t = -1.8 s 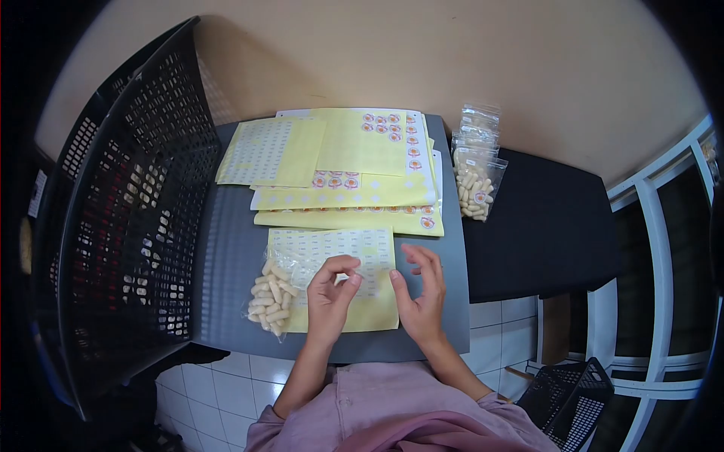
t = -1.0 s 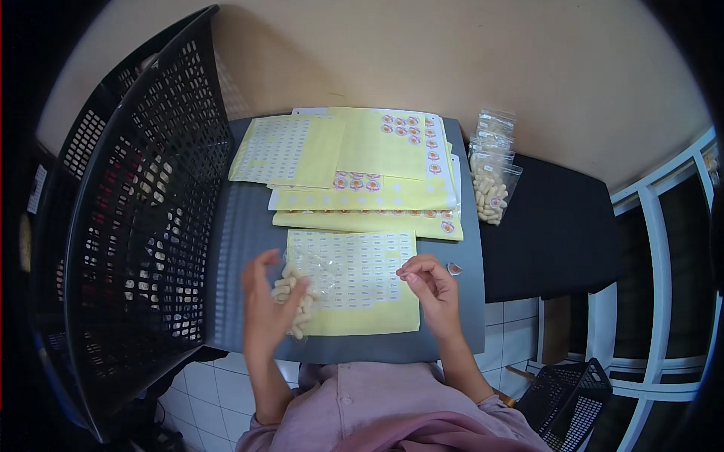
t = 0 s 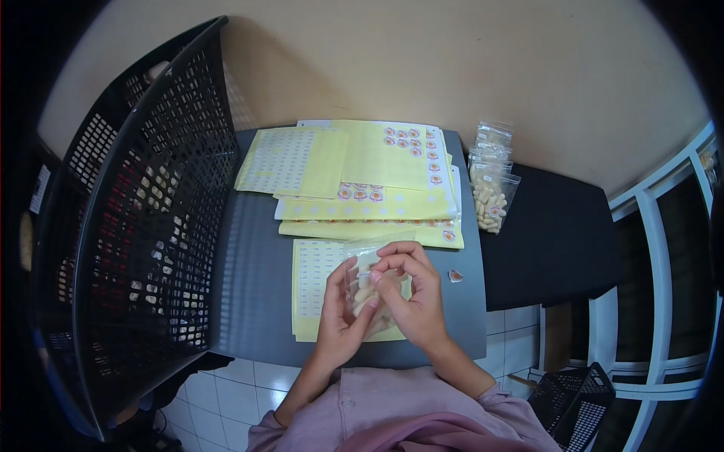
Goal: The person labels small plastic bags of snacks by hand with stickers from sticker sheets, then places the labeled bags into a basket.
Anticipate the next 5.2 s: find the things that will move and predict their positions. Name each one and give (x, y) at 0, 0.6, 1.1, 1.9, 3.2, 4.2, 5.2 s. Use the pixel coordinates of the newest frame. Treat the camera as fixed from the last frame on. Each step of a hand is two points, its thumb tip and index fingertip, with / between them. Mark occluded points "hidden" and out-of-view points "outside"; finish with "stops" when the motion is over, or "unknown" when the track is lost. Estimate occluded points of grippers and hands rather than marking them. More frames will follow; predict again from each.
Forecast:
clear bag of pale snack sticks: (371, 288) (371, 282) (376, 273) (348, 269) (359, 288) (359, 288) (350, 290)
small white label sticker: (371, 272) (363, 266) (359, 254) (325, 234) hidden hidden hidden
round red and white logo sticker: (415, 151) (415, 151) (415, 151) (415, 151) (415, 146) (433, 169) (356, 290)
left hand: (375, 303)/(352, 259) (378, 302)/(354, 256) (380, 294)/(354, 245) (340, 270)/(313, 228) (399, 168)/(406, 145) (398, 159)/(389, 118) (351, 312)/(325, 281)
right hand: (374, 278)/(375, 272) (368, 268)/(374, 263) (372, 254)/(391, 239) (425, 167)/(433, 155) (424, 153)/(422, 151) (443, 170)/(441, 170) (367, 286)/(366, 279)

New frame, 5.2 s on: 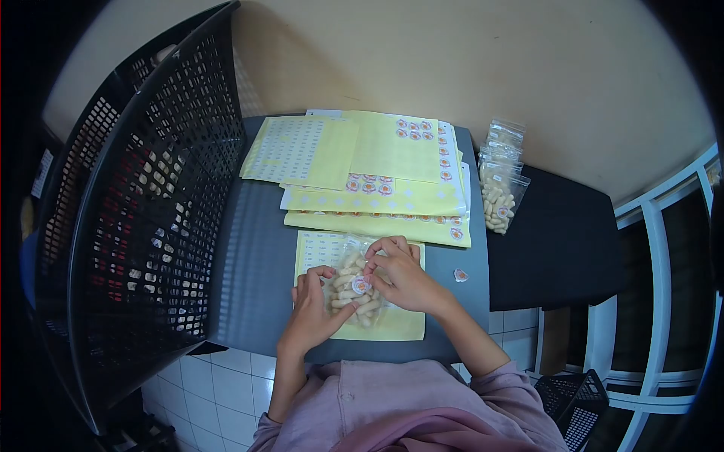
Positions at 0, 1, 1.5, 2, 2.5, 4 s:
clear bag of pale snack sticks: (354, 285) (375, 253) (391, 248) (419, 250) (527, 237) hidden
small white label sticker: hidden (342, 208) (361, 215) (402, 219) (535, 209) hidden
round red and white logo sticker: (361, 285) (377, 269) (399, 272) (438, 274) (530, 246) hidden
left hand: (355, 307)/(329, 274) (374, 292)/(337, 261) (391, 255)/(378, 237) (430, 259)/(414, 241) (424, 263)/(417, 232) (248, 360)/(251, 363)
right hand: (372, 282)/(372, 275) (385, 269)/(423, 217) (400, 282)/(443, 220) (433, 280)/(467, 229) (523, 252)/(529, 242) (215, 36)/outside

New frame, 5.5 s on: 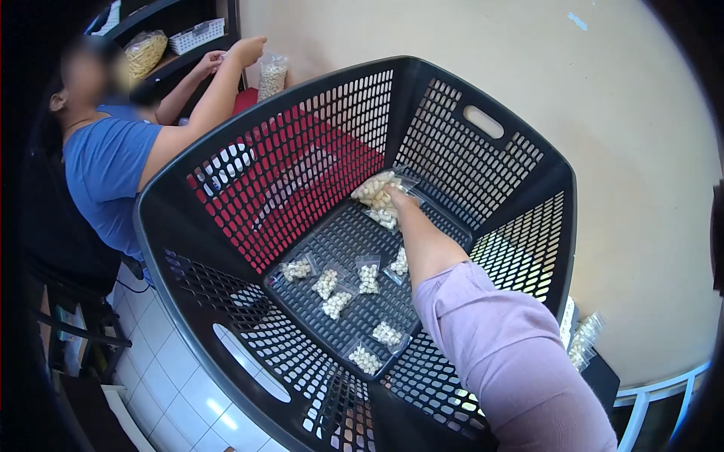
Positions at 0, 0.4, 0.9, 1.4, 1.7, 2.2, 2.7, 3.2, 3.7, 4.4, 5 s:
small white label sticker: hidden hidden hidden hidden hidden hidden hidden (586, 364) (572, 358) (579, 358) hidden
round red and white logo sticker: hidden hidden hidden hidden hidden hidden hidden (581, 382) (566, 376) hidden hidden
clear bag of pale snack sticks: (382, 201) (374, 194) (390, 191) (618, 168) (580, 340) (473, 374) (449, 358) (463, 364) stops
clear bag of pale snack sticks: (386, 217) (377, 207) (405, 215) (617, 203) (577, 370) (504, 370) (514, 371) (503, 399) (495, 393) (504, 389) (504, 389)
left hand: (360, 387)/(351, 357) (362, 393)/(351, 361) (359, 391)/(345, 355) (391, 420)/(383, 382) (424, 413)/(417, 387) (480, 398)/(476, 384) (454, 371)/(444, 348) (509, 384)/(512, 379) (499, 378)/(501, 372) (508, 375)/(510, 369) unknown
right hand: (384, 186)/(396, 199) (369, 179)/(396, 190) (403, 190)/(408, 190) (656, 152)/(628, 130) (600, 363)/(607, 344) (502, 402)/(505, 395) (521, 388)/(530, 388) (562, 387)/(564, 388) (568, 373)/(577, 374) (575, 367)/(590, 369) (575, 358)/(590, 367)

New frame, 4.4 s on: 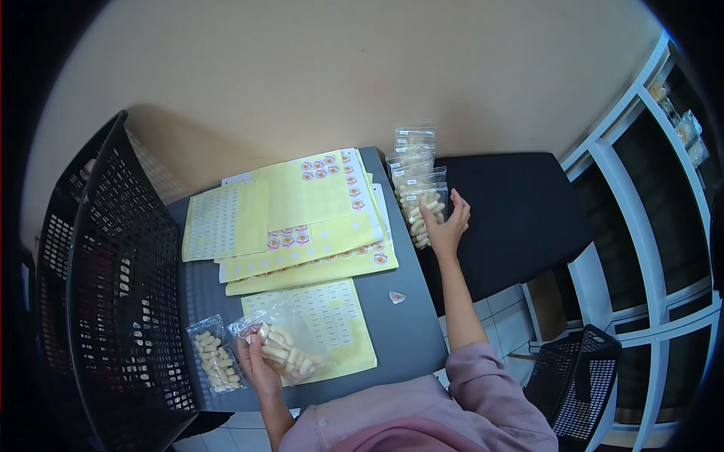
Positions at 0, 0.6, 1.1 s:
right hand: (422, 210)/(451, 192) (416, 198)/(453, 187) (426, 195)/(456, 187)

